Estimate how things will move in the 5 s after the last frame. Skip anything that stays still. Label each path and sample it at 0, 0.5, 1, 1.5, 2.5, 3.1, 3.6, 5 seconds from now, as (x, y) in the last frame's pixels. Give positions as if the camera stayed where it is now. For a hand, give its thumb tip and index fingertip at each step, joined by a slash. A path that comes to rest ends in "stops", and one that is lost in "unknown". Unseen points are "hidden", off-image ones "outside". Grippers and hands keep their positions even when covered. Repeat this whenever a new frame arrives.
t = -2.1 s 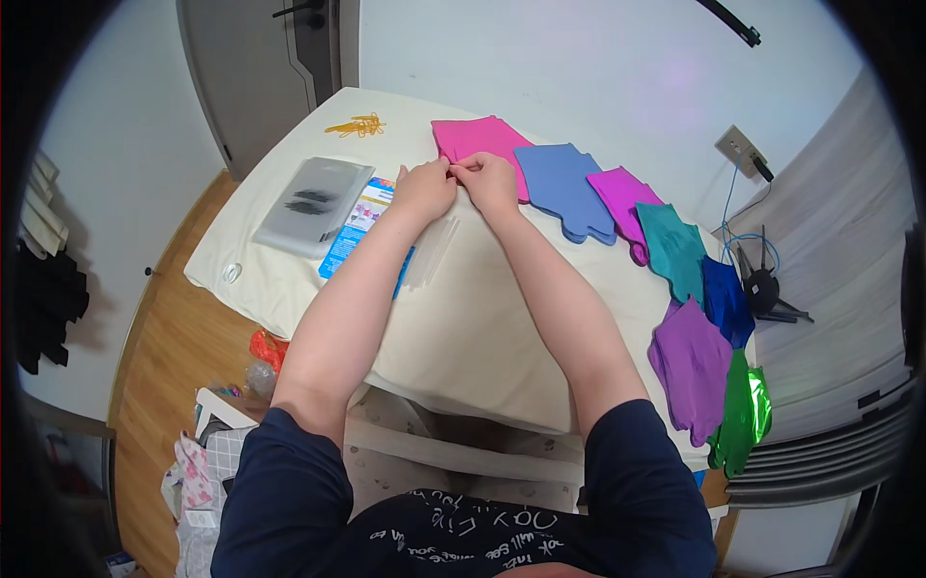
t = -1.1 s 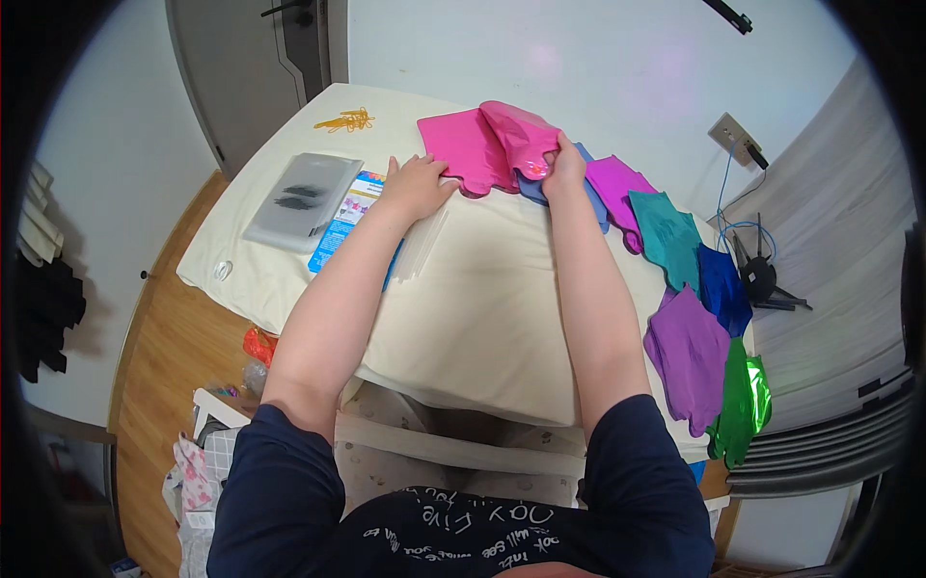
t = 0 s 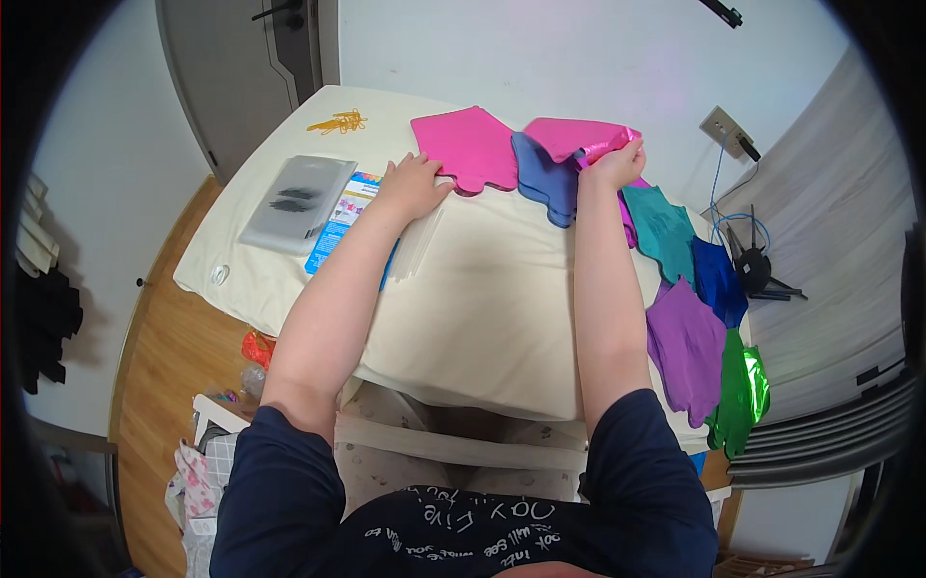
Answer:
stack of colorful foil star balloons: (579, 140) (572, 137) (541, 151) (545, 155) (625, 144) (693, 151) (634, 190) (684, 182)
left hand: (451, 184)/(437, 162) (470, 181)/(448, 143) (474, 188)/(457, 146) (538, 191)/(539, 174) (542, 212)/(543, 188) (539, 209)/(536, 185) (538, 213)/(537, 187) (614, 233)/(606, 211)
right hand: (640, 138)/(629, 131) (553, 176)/(545, 167) (527, 193)/(533, 184) (530, 180)/(535, 180) (661, 123)/(655, 132) (657, 171)/(654, 157) (609, 206)/(611, 203) (721, 177)/(713, 181)

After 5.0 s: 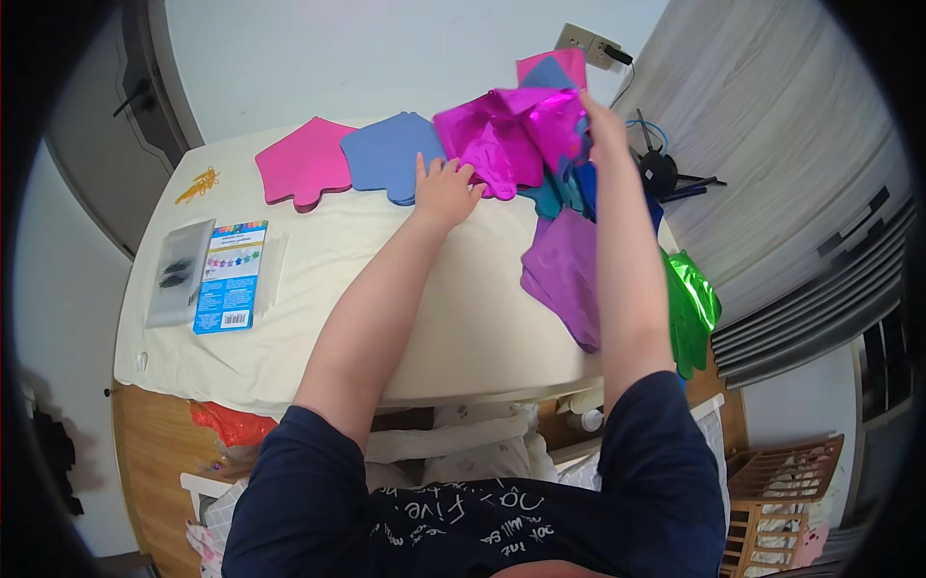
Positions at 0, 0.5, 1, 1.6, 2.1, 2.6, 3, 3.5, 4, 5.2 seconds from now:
stack of colorful foil star balloons: (547, 110) (653, 34) (540, 148) (543, 157) (551, 160) (687, 117) (647, 178) (621, 191) (631, 181) (688, 302)
left hand: (483, 187)/(471, 168) (489, 185)/(470, 166) (489, 184)/(471, 170) (501, 185)/(484, 163) (525, 213)/(522, 178) (525, 217)/(514, 187) (519, 213)/(512, 184) (559, 215)/(560, 188) (597, 230)/(592, 209) (635, 331)/(627, 320)
right hand: (585, 89)/(580, 98) (629, 70)/(631, 64) (536, 185)/(533, 181) (526, 184)/(531, 182) (537, 176)/(543, 174) (724, 103)/(726, 103) (628, 202)/(622, 193) (597, 215)/(600, 213) (631, 190)/(635, 191) (668, 350)/(667, 341)

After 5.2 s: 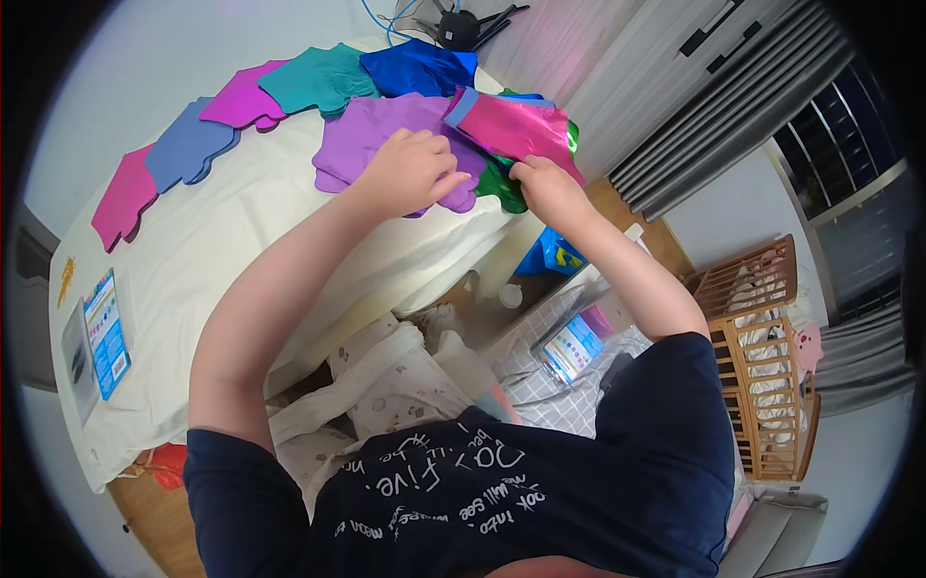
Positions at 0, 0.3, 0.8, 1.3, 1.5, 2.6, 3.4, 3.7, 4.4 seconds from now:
stack of colorful foil star balloons: (518, 130) (513, 133) (521, 126) (622, 48) (684, 14) (423, 137) (420, 133) (421, 130) (456, 56)
left hand: (458, 179)/(446, 173) (481, 196)/(480, 179) (508, 194)/(503, 166) (505, 203)/(497, 174) (509, 201)/(501, 171) (368, 196)/(369, 187) (376, 184)/(375, 172) (379, 195)/(385, 172) (378, 200)/(383, 181)
right hand: (519, 187)/(514, 178) (510, 187)/(512, 183) (517, 172)/(522, 170) (661, 25)/(670, 28) outside (419, 208)/(402, 197) (392, 194)/(402, 185) (396, 185)/(410, 183) (496, 54)/(499, 56)

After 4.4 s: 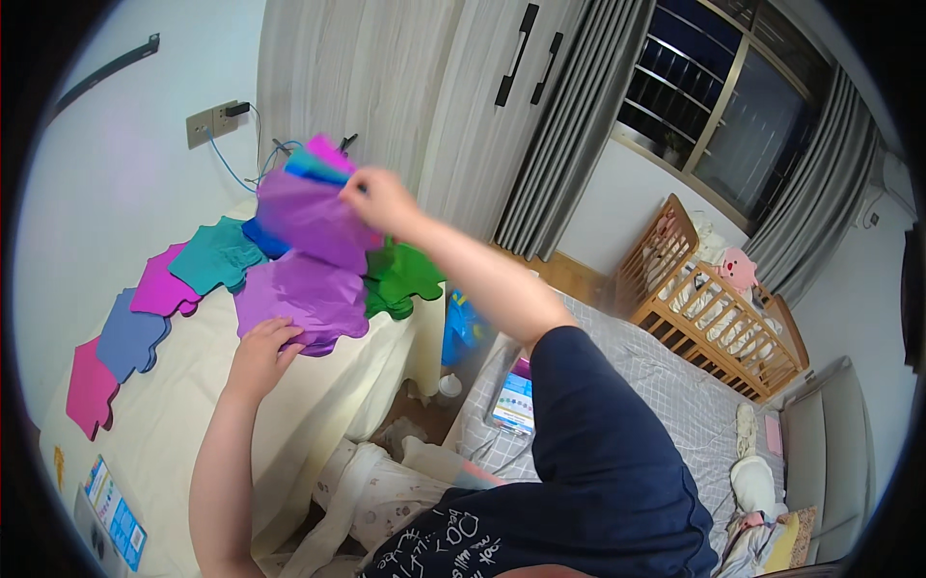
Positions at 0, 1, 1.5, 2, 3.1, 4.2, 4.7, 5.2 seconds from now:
stack of colorful foil star balloons: (318, 207) (256, 379) (221, 438) (214, 455) (208, 437) (209, 445) stops
left hand: (301, 347)/(299, 331) (199, 416)/(186, 361) (172, 456)/(158, 441) (187, 502)/(141, 439) (194, 505)/(164, 452) (173, 501)/(156, 472) (173, 510)/(161, 484) (172, 508)/(158, 481)
right hand: (347, 193)/(350, 194) (260, 359)/(256, 339) (222, 369)/(211, 347) (301, 407)/(244, 374) (280, 386)/(233, 356) (261, 395)/(227, 372) stops

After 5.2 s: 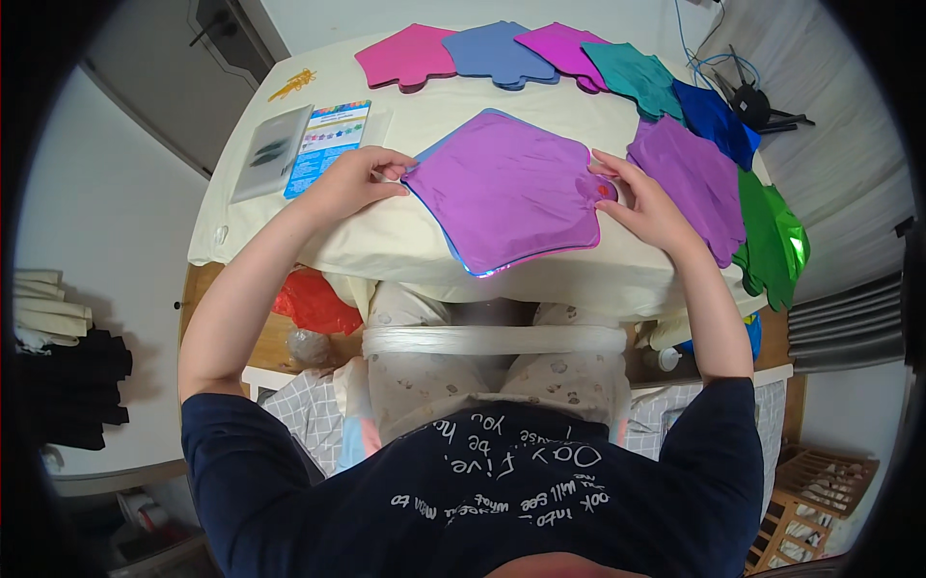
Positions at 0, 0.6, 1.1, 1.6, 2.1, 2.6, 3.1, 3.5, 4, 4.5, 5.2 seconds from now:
stack of colorful foil star balloons: (505, 188) (509, 194) (505, 197) (491, 211) (499, 258) (501, 237) (511, 219) (502, 217) stops
left hand: (401, 194)/(414, 165) (407, 189)/(423, 164) (411, 254)/(427, 277) (462, 248)/(481, 268) (451, 300)/(466, 313) (449, 280)/(454, 298) (407, 219)/(417, 186) (400, 211)/(408, 190) (393, 207)/(398, 195) (395, 207)/(404, 194) (387, 201)/(394, 191)
right hand: (603, 207)/(593, 155) (604, 208)/(596, 153) (603, 213)/(591, 158) (593, 241)/(585, 179) (585, 321)/(599, 261) (595, 282)/(592, 230) (615, 243)/(600, 192) (604, 244)/(600, 193) stops

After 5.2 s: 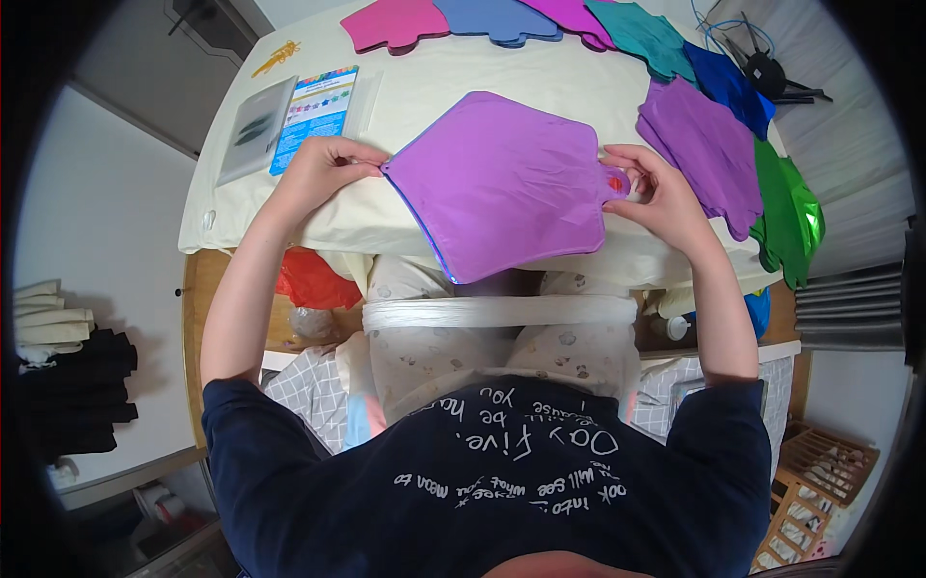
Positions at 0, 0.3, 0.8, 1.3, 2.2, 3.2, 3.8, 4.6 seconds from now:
stack of colorful foil star balloons: (498, 184) (497, 186) (499, 186) (497, 186) (504, 207) (516, 234) (518, 219) (514, 192)
left hand: (377, 171)/(385, 160) (375, 175)/(383, 163) (376, 176)/(383, 165) (388, 267)/(389, 264) (451, 249)/(474, 273) (452, 251)/(466, 247) (426, 208)/(431, 213) (398, 191)/(407, 172)
right hand: (612, 212)/(607, 153) (613, 212)/(609, 151) (611, 211)/(608, 153) (613, 212)/(608, 152) (614, 275)/(626, 205) (614, 290)/(625, 244) (621, 260)/(626, 213) (623, 223)/(615, 153)

